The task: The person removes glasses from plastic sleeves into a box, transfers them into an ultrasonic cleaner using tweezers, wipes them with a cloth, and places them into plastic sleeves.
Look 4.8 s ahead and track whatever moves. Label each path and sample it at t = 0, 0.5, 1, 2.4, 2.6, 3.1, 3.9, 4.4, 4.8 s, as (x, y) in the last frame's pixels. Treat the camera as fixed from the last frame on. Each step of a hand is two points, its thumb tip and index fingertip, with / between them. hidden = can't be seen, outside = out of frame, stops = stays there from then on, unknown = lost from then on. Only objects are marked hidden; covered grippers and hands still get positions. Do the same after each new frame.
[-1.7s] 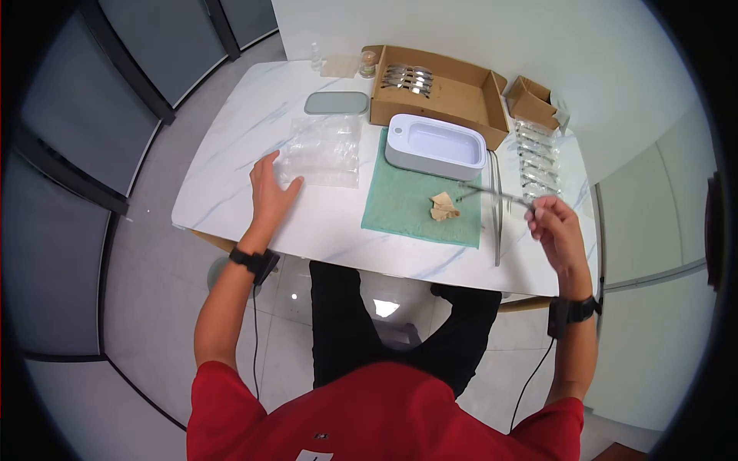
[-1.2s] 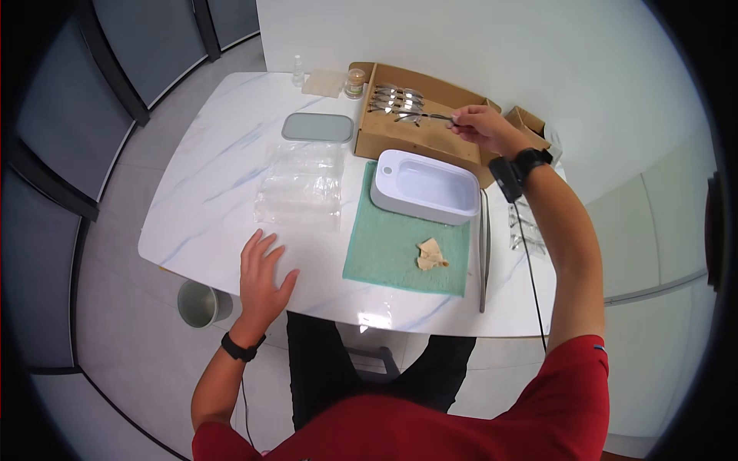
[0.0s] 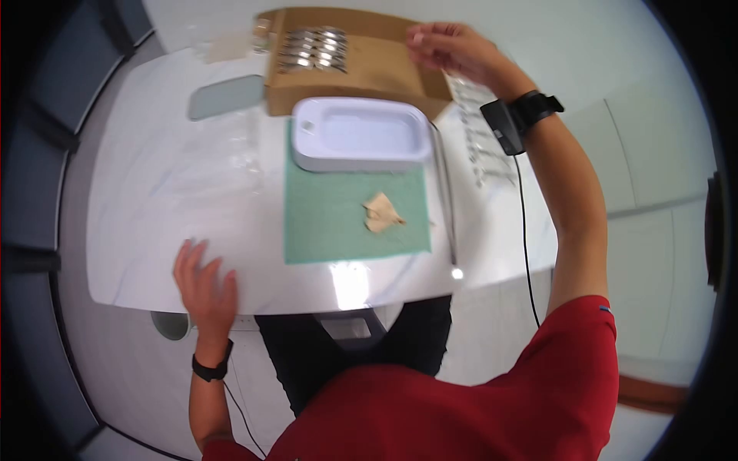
thin-framed eyeglasses: (496, 176) (496, 176) (513, 186) (430, 297) (426, 294) (422, 300) (443, 299) (474, 265) (467, 278)
clear plastic sleeve: (497, 177) (497, 177) (514, 189) (431, 296) (427, 292) (425, 297) (431, 296) (273, 282) (222, 228)
left hand: (228, 275)/(222, 266) (224, 272)/(221, 267) (228, 290)/(228, 285) (408, 316)/(413, 300) (409, 314)/(411, 301) (406, 314)/(408, 304) (390, 322)/(392, 312) (231, 312)/(234, 302) (186, 244)/(186, 238)
right hand: (419, 39)/(410, 37) (526, 182)/(526, 184) (548, 193)/(548, 192) (478, 301)/(470, 291) (470, 295)/(463, 283) (462, 301)/(454, 290) (482, 295)/(477, 285) (514, 271)/(510, 262) (507, 281)/(504, 273)

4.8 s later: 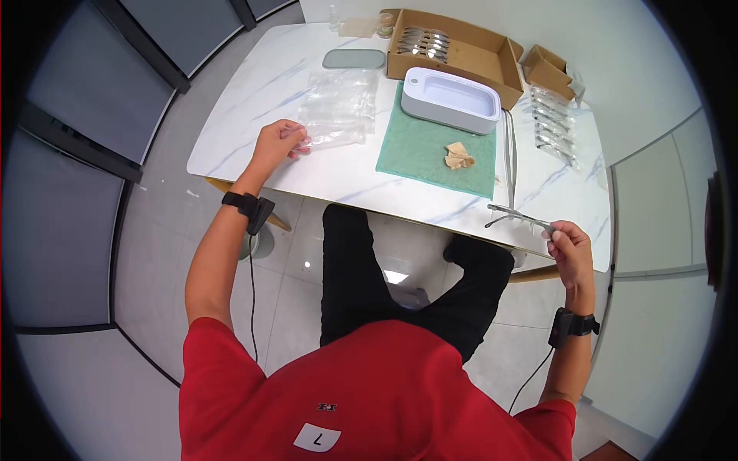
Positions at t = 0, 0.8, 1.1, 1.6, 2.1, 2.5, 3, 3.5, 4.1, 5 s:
thin-framed eyeglasses: (519, 219) (542, 206) (554, 146) (486, 43) (470, 43) (471, 46) (468, 43) (476, 47) stops
left hand: (305, 132)/(304, 132) (315, 134)/(296, 118) (311, 141)/(284, 114) (317, 160)/(302, 129) (316, 163)/(307, 143) (321, 160)/(307, 151) (318, 162)/(306, 155) (314, 161)/(310, 150) (279, 166)/(273, 157) (306, 160)/(304, 148)
right hand: (554, 233)/(551, 225) (567, 225)/(565, 219) (581, 170)/(575, 164) (508, 45)/(507, 50) (496, 49)/(498, 52) (496, 47)/(496, 48) (482, 52)/(479, 50) (540, 68)/(541, 67) (581, 155)/(586, 159) (600, 156)/(600, 154)

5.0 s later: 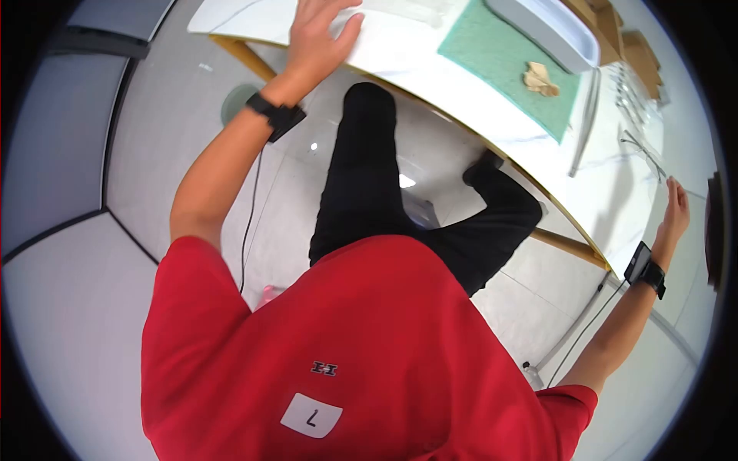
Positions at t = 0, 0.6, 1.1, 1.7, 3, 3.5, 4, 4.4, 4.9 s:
thin-framed eyeglasses: (645, 154) (606, 228) (577, 224) (558, 211) (627, 204) (648, 130) (603, 0) outside (585, 4)
clear plastic sleeve: (646, 156) (605, 229) (575, 226) (562, 216) (544, 152) (506, 86) (463, 44) (464, 48) (461, 50)
left hand: (356, 20)/(357, 4) (549, 189)/(558, 174) (528, 205)/(544, 192) (534, 205)/(544, 192) (484, 141)/(497, 136) (440, 77)/(451, 76) (402, 38)/(411, 36) (400, 39)/(407, 40) (399, 43)/(404, 44)
right hand: (672, 182)/(671, 180) (646, 239)/(648, 238) (616, 242)/(610, 236) (590, 233)/(591, 221) (640, 239)/(642, 234) (662, 177)/(663, 175) (626, 20)/(628, 23) (614, 16)/(613, 14) (593, 10)/(593, 9)

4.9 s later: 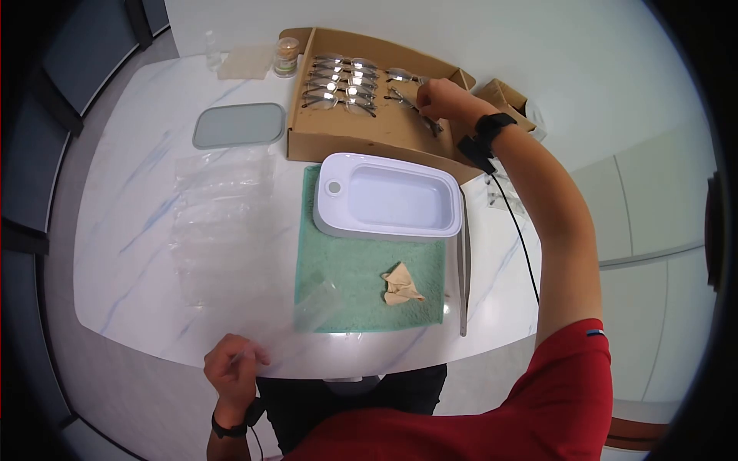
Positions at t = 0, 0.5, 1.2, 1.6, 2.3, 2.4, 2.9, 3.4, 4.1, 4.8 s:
thin-framed eyeglasses: (414, 111) (411, 83) (415, 88) stops
thin-framed eyeglasses: (507, 200) (507, 200) (507, 200) (507, 200) (507, 200) (507, 200) (507, 200) (507, 200) (565, 260) (464, 392)
clear plastic sleeve: (301, 317) (297, 322) (244, 350) (242, 320) (226, 301) (226, 293) (227, 285) stops
clear plastic sleeve: (509, 201) (509, 201) (509, 201) (509, 201) (509, 201) (509, 201) (509, 201) (509, 201) (565, 260) (468, 396)
left hand: (248, 348)/(253, 352) (248, 352)/(252, 352) (195, 345)/(199, 342) (200, 317)/(197, 315) (192, 290)/(184, 285) (192, 282)/(182, 276) (182, 266)/(160, 254) (216, 374)/(199, 359) (352, 403)/(354, 396) (431, 413)/(442, 389)
right hand: (425, 113)/(424, 109) (424, 84)/(420, 82) (470, 189)/(468, 177) (475, 321)/(472, 311) (278, 324)/(276, 318) (273, 318)/(273, 312) (327, 394)/(323, 389) (527, 212)/(530, 210) (587, 253)/(584, 246) (526, 392)/(521, 390)

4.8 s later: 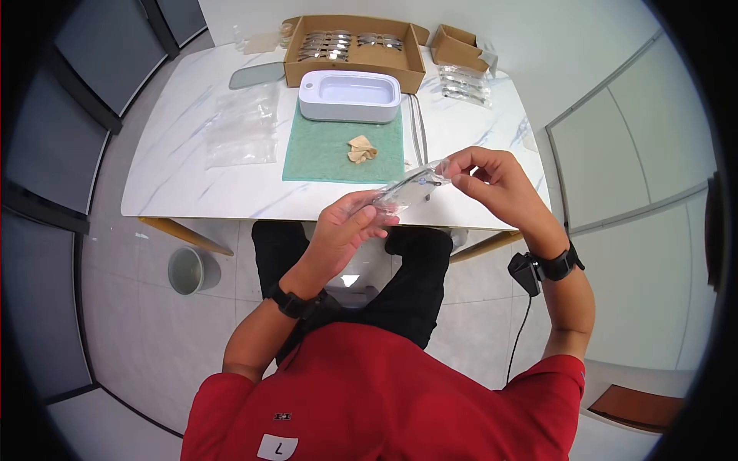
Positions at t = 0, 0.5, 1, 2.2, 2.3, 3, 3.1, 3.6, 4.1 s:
thin-framed eyeglasses: (398, 189) (391, 192) (388, 200) (424, 173) (428, 170) (417, 191) (417, 189) (424, 77) (378, 44)
clear plastic sleeve: (401, 191) (395, 194) (390, 202) (341, 202) (316, 199) (242, 161) (244, 161) (237, 163) (237, 163)
left hand: (369, 209)/(381, 194) (366, 210)/(376, 192) (368, 215)/(375, 198) (295, 212)/(304, 206) (269, 206)/(277, 201) (215, 157)/(214, 158) (217, 157)/(214, 157) (211, 163)/(184, 144) (210, 171)/(194, 151)
right hand: (455, 176)/(452, 179) (446, 184)/(435, 179) (432, 187)/(425, 180) (464, 168)/(456, 160) (467, 167)/(459, 160) (453, 182)/(447, 177) (454, 180)/(447, 175) (463, 75)/(460, 72) (391, 33)/(395, 32)

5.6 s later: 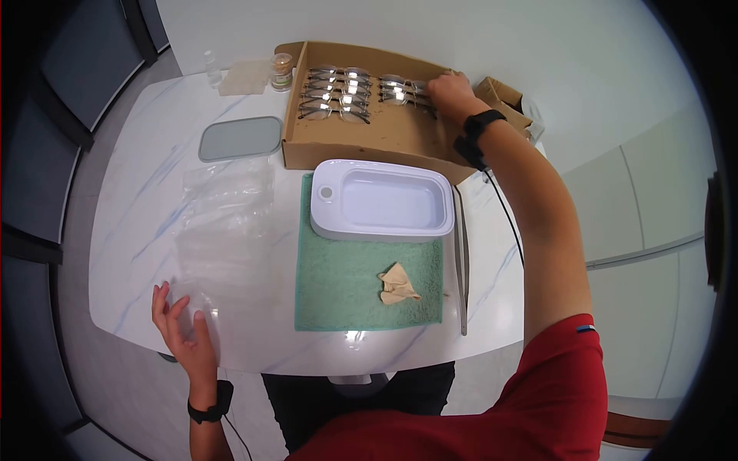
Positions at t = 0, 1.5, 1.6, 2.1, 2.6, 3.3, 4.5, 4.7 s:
thin-framed eyeglasses: hidden (565, 242) (556, 277) (453, 387) (442, 380) (429, 375) (442, 342) (442, 342)
clear plastic sleeve: hidden (569, 242) (561, 276) (458, 389) (445, 382) (425, 380) (231, 309) (235, 307)
left hand: (193, 315)/(188, 301) (251, 374)/(239, 365) (322, 384)/(300, 364) (413, 400)/(420, 378) (406, 401)/(412, 383) (396, 398)/(399, 379) (201, 322)/(190, 312) (204, 316)/(177, 299)
right hand: (438, 95)/(437, 97) (597, 242)/(596, 237) (598, 274)/(597, 271) (524, 402)/(518, 398) (494, 381)/(487, 374) (477, 375)/(470, 363) (489, 345)/(484, 336) (488, 345)/(483, 336)

